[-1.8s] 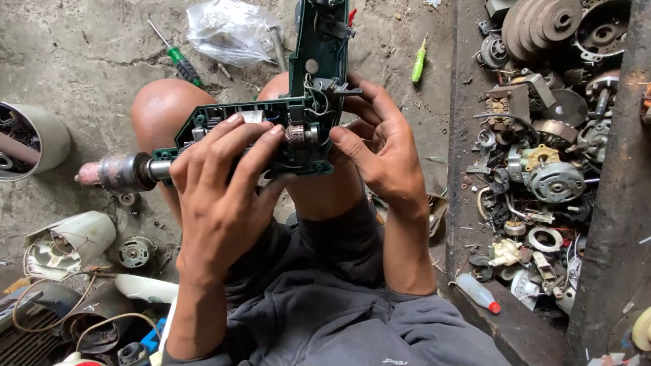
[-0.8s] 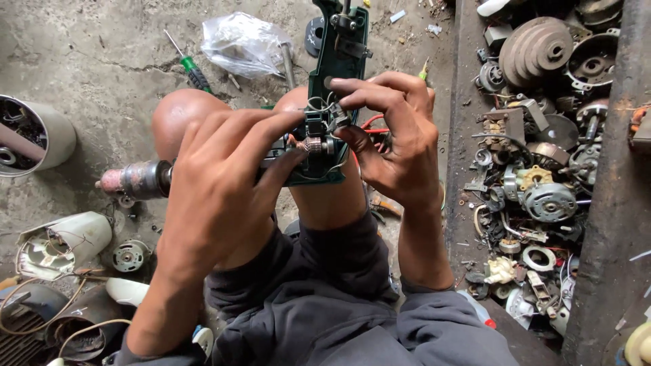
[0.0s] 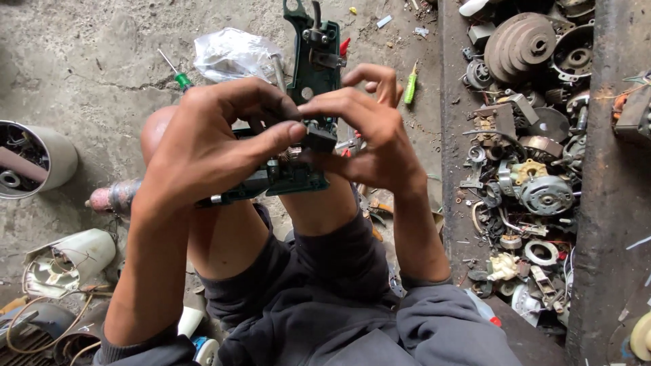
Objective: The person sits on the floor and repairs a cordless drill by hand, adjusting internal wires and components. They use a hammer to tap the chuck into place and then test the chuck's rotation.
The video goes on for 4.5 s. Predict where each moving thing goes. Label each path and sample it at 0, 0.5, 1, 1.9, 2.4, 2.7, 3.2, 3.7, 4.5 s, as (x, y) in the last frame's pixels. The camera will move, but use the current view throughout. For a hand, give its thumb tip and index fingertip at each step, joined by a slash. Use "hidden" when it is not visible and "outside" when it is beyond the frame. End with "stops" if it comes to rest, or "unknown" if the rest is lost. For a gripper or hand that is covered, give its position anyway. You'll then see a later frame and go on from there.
small black trigger switch with wires: (318, 138) (311, 110) (311, 111) (307, 117) (305, 116) (305, 114) (309, 123) (307, 122) (299, 125)
left hand: (299, 139)/(295, 120) (283, 109)/(280, 96) (283, 120)/(289, 94) (258, 124)/(270, 117) (265, 117)/(267, 110) (254, 112)/(262, 99) (253, 127)/(262, 75) (259, 117)/(267, 95) (255, 131)/(261, 105)
right hand: (299, 153)/(303, 117) (313, 127)/(311, 118) (313, 132)/(351, 72) (309, 131)/(305, 108) (310, 126)/(307, 109) (309, 127)/(307, 103) (313, 141)/(316, 125) (317, 145)/(316, 146) (296, 128)/(297, 114)

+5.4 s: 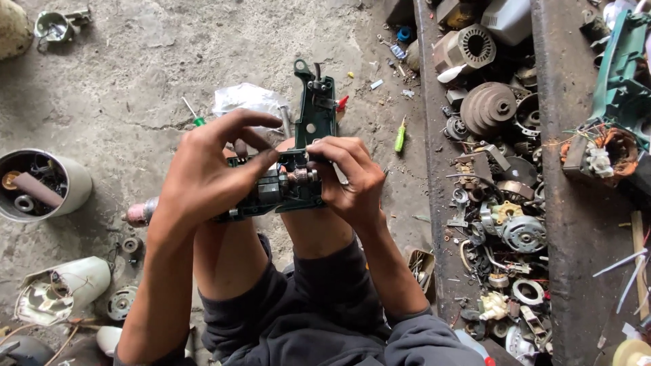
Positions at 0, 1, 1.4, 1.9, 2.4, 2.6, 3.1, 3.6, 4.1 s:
opened green electric drill: (284, 182) (284, 176) (283, 173) (282, 162) (280, 162) (284, 164) (290, 176) stops
small black trigger switch with wires: (309, 156) (317, 145) (317, 150) (327, 157) (314, 147) (313, 146) (315, 147) (309, 144) (310, 145)
left hand: (280, 158)/(279, 122) (277, 149)/(275, 127) (272, 158)/(274, 140) (272, 165)/(272, 136) (275, 169)/(277, 138) (273, 167)/(274, 140) (292, 163)/(299, 146) (288, 154)/(296, 133) (293, 150)/(291, 139)
right hand: (313, 162)/(311, 147) (321, 151)/(313, 132) (321, 160)/(314, 136) (335, 167)/(325, 145) (323, 157)/(315, 134) (324, 157)/(316, 133) (317, 161)/(317, 137) (316, 152)/(323, 143) (320, 164)/(323, 164)

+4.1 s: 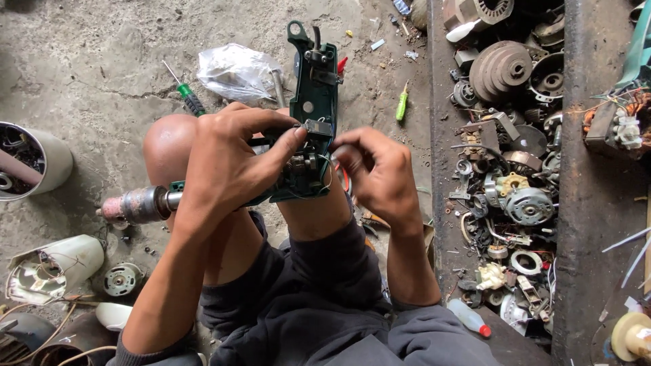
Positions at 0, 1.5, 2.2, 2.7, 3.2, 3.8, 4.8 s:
opened green electric drill: (297, 165) (300, 168) (298, 173) (293, 168) (282, 169) (283, 165) (307, 154)
small black trigger switch with wires: (318, 129) (325, 133) (321, 136) (311, 138) (302, 135) (302, 136) (329, 152)
left hand: (299, 136)/(295, 121) (307, 133)/(295, 129) (296, 132)/(287, 131) (294, 135)/(287, 132) (282, 135)/(283, 130) (282, 132)/(282, 117) (327, 154)/(317, 125)
right hand: (331, 152)/(333, 149) (327, 174)/(348, 142) (336, 148)/(325, 125) (335, 140)/(321, 124) (322, 145)/(309, 117) (323, 136)/(309, 118) (333, 177)/(350, 124)

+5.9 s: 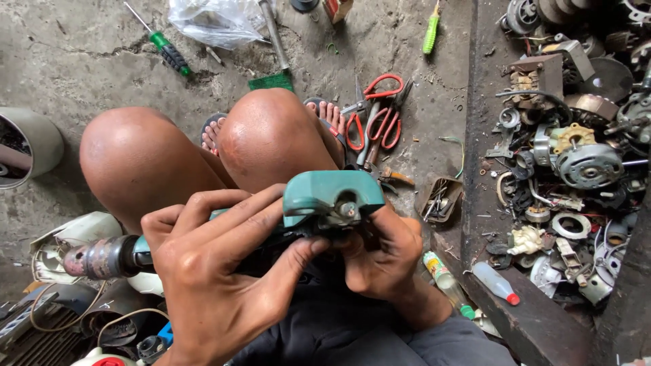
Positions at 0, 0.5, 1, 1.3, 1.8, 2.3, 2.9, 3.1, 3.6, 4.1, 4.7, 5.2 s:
opened green electric drill: (290, 219) (296, 236) (302, 227) (306, 223) (297, 201) (304, 201) (305, 213) (310, 217) (304, 215) (301, 214) (297, 211) (299, 202)
small black trigger switch with wires: hidden (319, 204) hidden hidden hidden hidden (320, 223) (319, 225) (314, 225) (308, 227) (317, 210) hidden
left hand: (317, 246)/(311, 202) (305, 223)/(289, 169) (341, 227)/(331, 184) (325, 213)/(330, 185) (326, 212)/(325, 188) (326, 211)/(325, 187) (320, 236)/(318, 213) (318, 232)/(317, 214) (307, 231)/(308, 222) (292, 228)/(298, 222) (299, 209)/(308, 200) (313, 207)/(319, 183)
right hand: (343, 231)/(346, 210) (334, 211)/(334, 168) (344, 203)/(340, 168) (341, 202)/(336, 163) (337, 199)/(332, 161) (338, 205)/(336, 165) (341, 204)/(339, 165) (343, 206)/(340, 163) (321, 226)/(323, 207) (317, 231)/(315, 208) (315, 229)/(316, 204) (315, 236)/(316, 212)

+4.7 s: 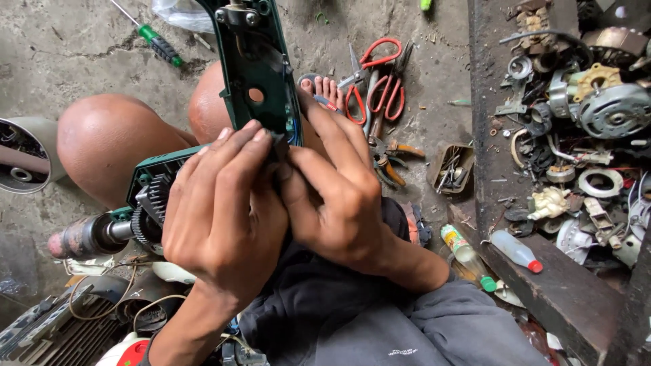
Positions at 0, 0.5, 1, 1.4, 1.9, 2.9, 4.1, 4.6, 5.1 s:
opened green electric drill: (254, 153) (255, 143) (269, 177) (266, 169) (275, 162) (272, 185) (251, 198) (224, 200) (220, 213)
small black trigger switch with wires: (277, 150) hidden hidden hidden hidden hidden (297, 140) (295, 150) (295, 150)
left hand: (257, 151)/(260, 136) (271, 146)/(268, 115) (257, 161)/(291, 130) (271, 179)/(284, 127) (284, 160)/(283, 122) (259, 173)/(292, 133) (265, 159)/(236, 136) (276, 212)/(233, 187) (265, 206)/(262, 197)
right hand: (278, 171)/(280, 147) (281, 181)/(280, 156) (298, 181)/(294, 165) (292, 180)/(337, 163) (300, 178)/(335, 171) (297, 178)/(333, 180) (292, 153)/(283, 122) (298, 161)/(288, 125) (278, 171)/(274, 133)

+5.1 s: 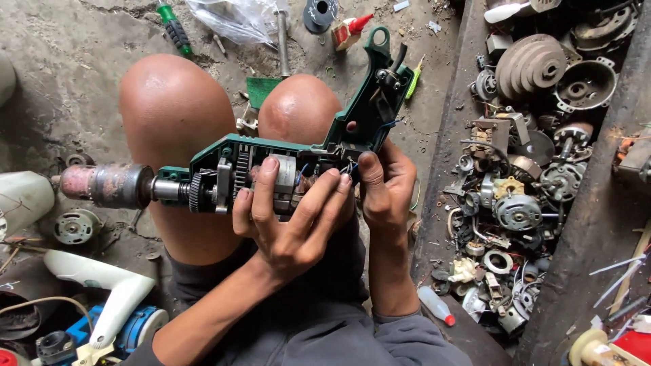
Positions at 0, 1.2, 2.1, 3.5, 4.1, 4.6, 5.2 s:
opened green electric drill: (285, 178) (297, 170) (303, 173) (317, 163) (303, 168) (291, 164) (290, 167)
left hand: (336, 182)/(344, 172) (347, 183)/(337, 168) (352, 187)/(344, 162) (358, 149)/(373, 137) (327, 188)/(343, 172) (331, 183)/(347, 180) (338, 185)/(341, 167)
right hand: (362, 157)/(355, 129) (364, 155)/(355, 130) (364, 150)/(357, 126) (364, 149)/(356, 145) (361, 151)/(351, 130) (357, 151)/(348, 130) (357, 153)/(346, 130)

